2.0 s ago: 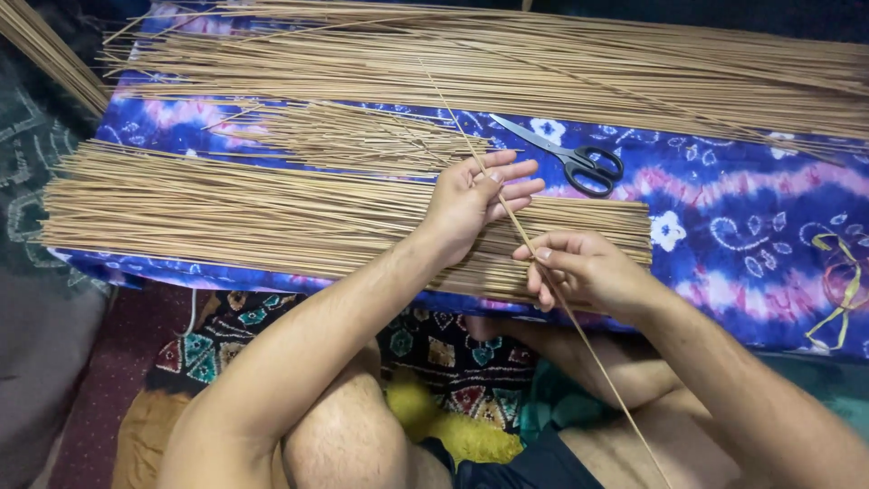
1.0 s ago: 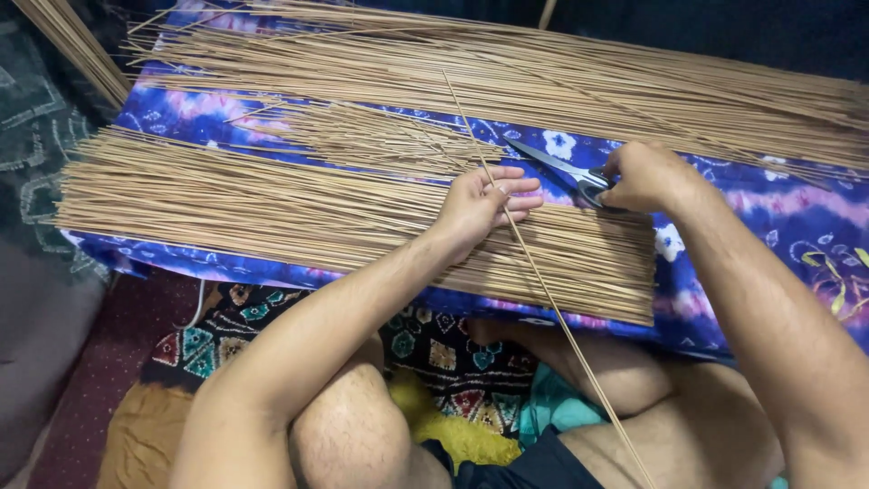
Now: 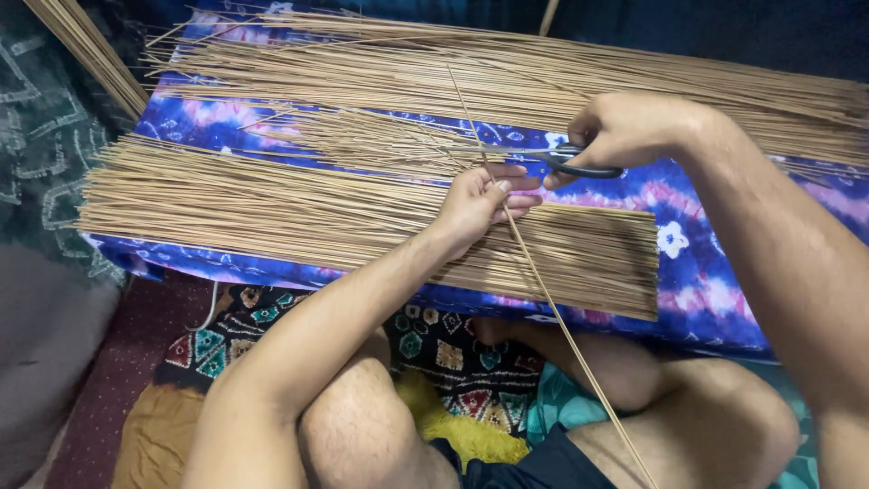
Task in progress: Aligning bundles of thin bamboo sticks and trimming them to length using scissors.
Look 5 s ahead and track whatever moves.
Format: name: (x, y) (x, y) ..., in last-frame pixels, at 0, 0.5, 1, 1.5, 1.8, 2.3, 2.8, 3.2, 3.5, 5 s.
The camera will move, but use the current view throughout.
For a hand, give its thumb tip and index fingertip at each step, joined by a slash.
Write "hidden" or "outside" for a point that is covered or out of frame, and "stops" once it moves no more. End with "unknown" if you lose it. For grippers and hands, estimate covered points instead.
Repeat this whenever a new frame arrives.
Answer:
black-handled scissors: (550, 156) (526, 153) (531, 158) (534, 146) (564, 162) (570, 176) stops
thin bamboo sticks: (542, 283) (537, 278) (532, 284) (563, 321) (571, 321) (592, 304) (631, 245) (654, 261) (615, 247) (437, 202)
left hand: (508, 183)/(521, 175) (506, 185)/(519, 176) (503, 192)/(520, 179) (501, 183)/(517, 169) (496, 173)/(511, 161) (473, 144)/(483, 127) (406, 133)/(370, 120) (545, 236)/(545, 221) (538, 223)/(533, 220) (523, 224)/(518, 220)
right hand: (551, 191)/(592, 174) (546, 185)/(590, 163) (554, 192)/(585, 171) (538, 175)/(579, 158) (585, 179)/(603, 177) (538, 229)/(516, 235) (601, 238)/(599, 247) (568, 236)/(571, 243) (579, 239)/(578, 242) (583, 241)/(583, 238)

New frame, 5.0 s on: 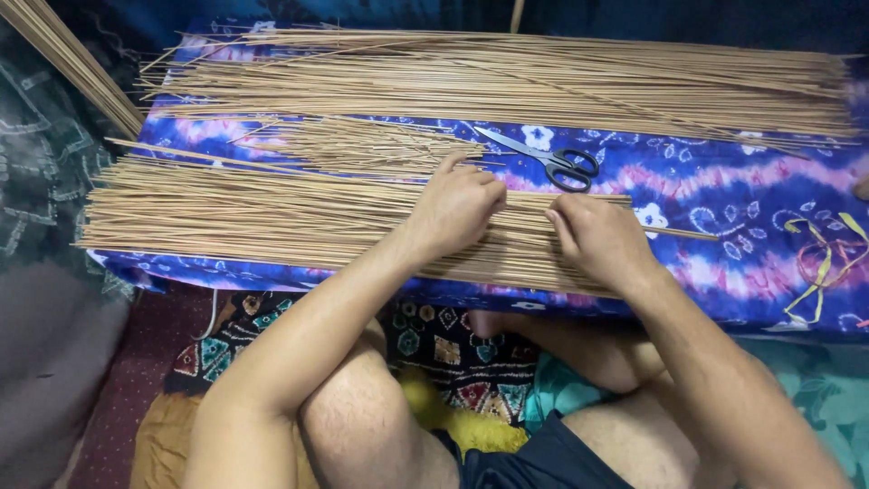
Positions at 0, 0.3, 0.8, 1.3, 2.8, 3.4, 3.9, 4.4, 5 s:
thin bamboo sticks: (414, 190) (389, 172) (338, 160) (351, 179) (347, 181) hidden hidden hidden hidden
left hand: (499, 206)/(495, 202) (492, 205)/(486, 197) (495, 200)/(491, 197) (496, 196)/(492, 197) (505, 209)/(499, 202) (514, 218)/(511, 198) (523, 261)/(518, 190) (517, 234)/(506, 175) (446, 168)/(439, 143)
right hand: (558, 218)/(558, 216) (565, 215)/(563, 213) (591, 222)/(584, 220) (634, 223)/(633, 210) (631, 231)/(634, 218) (661, 233)/(650, 217) (650, 238)/(646, 221) (659, 223)/(653, 208) (573, 91)/(574, 85)

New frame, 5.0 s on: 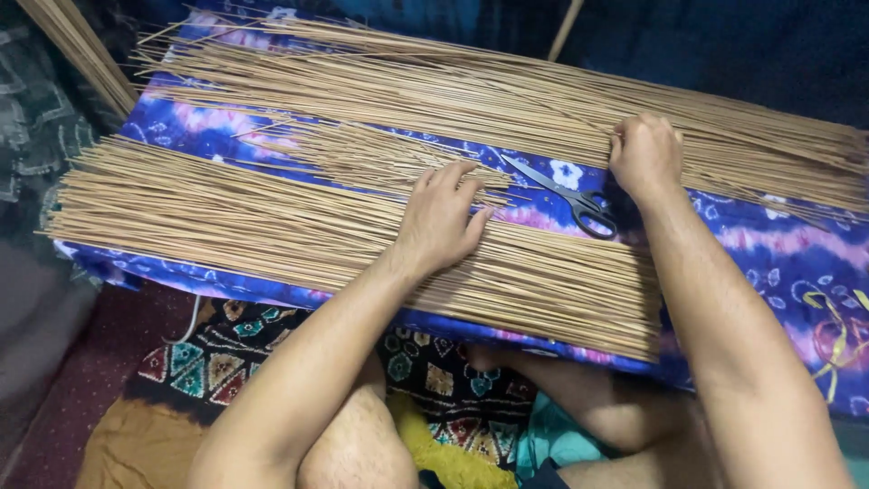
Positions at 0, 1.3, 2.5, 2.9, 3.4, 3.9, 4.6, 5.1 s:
thin bamboo sticks: hidden (445, 216) (366, 194) (356, 232) (357, 240) (360, 236) (387, 223) (372, 242)
left hand: (487, 213)/(482, 186) (488, 216)/(487, 221) (534, 242)/(530, 242) (524, 274)/(526, 264) (514, 279)/(524, 267) (517, 280)/(527, 267) (537, 264)/(548, 258) (549, 260)/(546, 258)
right hand: (617, 141)/(619, 135) (668, 271)/(666, 265) (668, 294)/(665, 287) (668, 305)/(668, 298) (668, 307)/(668, 298) (666, 310)/(666, 304) (688, 296)/(691, 284) (687, 300)/(707, 271)

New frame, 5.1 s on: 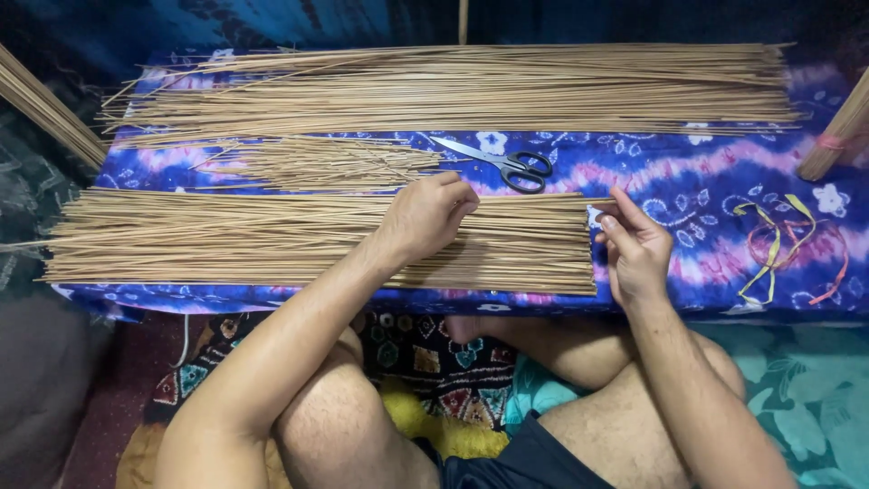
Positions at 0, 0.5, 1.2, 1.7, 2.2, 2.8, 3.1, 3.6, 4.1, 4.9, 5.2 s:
thin bamboo sticks: (306, 221) (307, 222) (310, 222) (310, 219) (312, 220) (313, 223) (314, 221) (311, 218) (287, 206) (335, 198) (353, 197)
left hand: (469, 207)/(466, 206) (470, 209)/(469, 207) (470, 209)/(469, 208) (467, 204)/(464, 203) (470, 207)/(468, 205) (468, 209)/(467, 207) (470, 210)/(468, 207) (467, 208)/(466, 208) (480, 216)/(480, 219) (469, 210)/(467, 215) (480, 217)/(476, 219)
right hand: (604, 220)/(618, 190) (599, 221)/(622, 182) (596, 227)/(621, 184) (593, 227)/(626, 176) (591, 232)/(619, 179) (599, 226)/(631, 175) (600, 225)/(638, 172) (593, 235)/(616, 181) (520, 231)/(519, 219) (543, 233)/(542, 232) (522, 233)/(516, 231)

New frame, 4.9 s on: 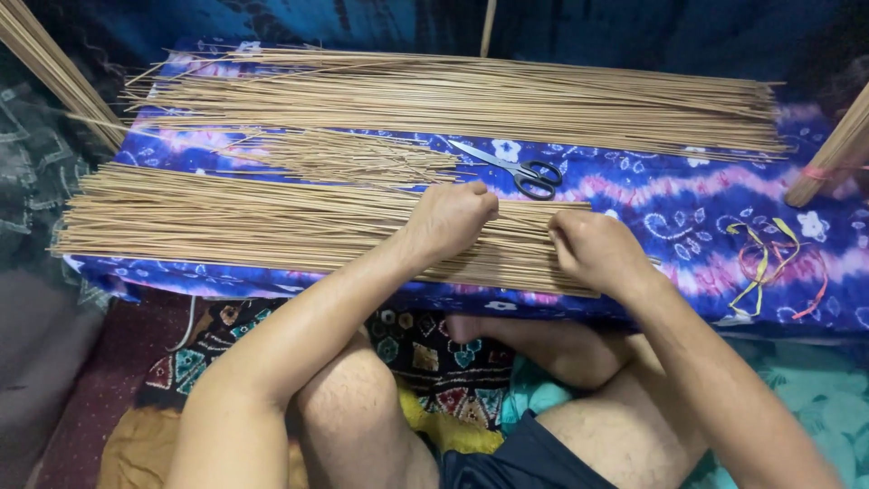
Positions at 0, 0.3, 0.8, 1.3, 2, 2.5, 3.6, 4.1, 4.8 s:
thin bamboo sticks: (364, 187) (381, 188) (425, 200) (499, 211) (561, 220) (604, 265) (537, 261) (539, 270) (519, 278)
left hand: (489, 210)/(487, 213) (499, 216)/(496, 218) (499, 218)/(497, 220) (480, 204)/(476, 204) (473, 194)/(468, 193) (506, 227)/(504, 210) (464, 148)/(477, 133) (463, 151)/(476, 138) (453, 165)/(466, 161)
right hand: (558, 235)/(557, 235) (539, 234)/(532, 232) (530, 238)/(526, 232) (594, 238)/(584, 232) (608, 241)/(597, 237) (534, 247)/(527, 236) (545, 264)/(532, 265) (544, 271)/(528, 272) (543, 184)/(544, 168)

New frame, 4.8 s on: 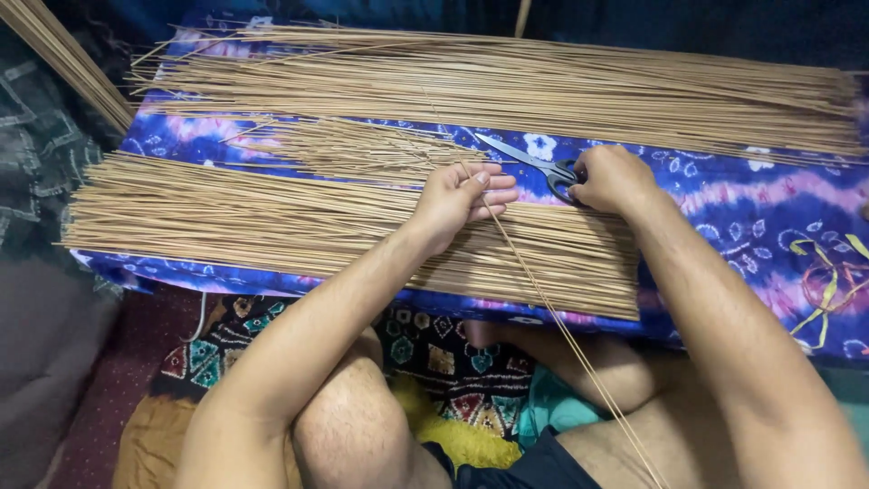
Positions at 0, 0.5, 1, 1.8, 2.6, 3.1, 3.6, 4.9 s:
black-handled scissors: (546, 167) (546, 169) (549, 168) (541, 158) (507, 153) (508, 153) (526, 140) (549, 181)
thin bamboo sticks: (547, 302) (537, 294) (538, 299) (536, 295) (523, 280) (522, 278) (546, 317) (627, 250)
left hand: (480, 174)/(494, 169) (479, 178)/(491, 174) (478, 179)/(492, 175) (475, 179)/(485, 168) (475, 184)/(492, 172) (477, 184)/(494, 176) (479, 181)/(493, 173) (422, 124)/(343, 86)
right hand: (576, 193)/(578, 174) (581, 191)/(575, 177) (575, 194)/(582, 178) (547, 192)/(598, 179) (523, 188)/(564, 154) (523, 190)/(567, 153) (543, 175)/(575, 150) (576, 232)/(573, 240)

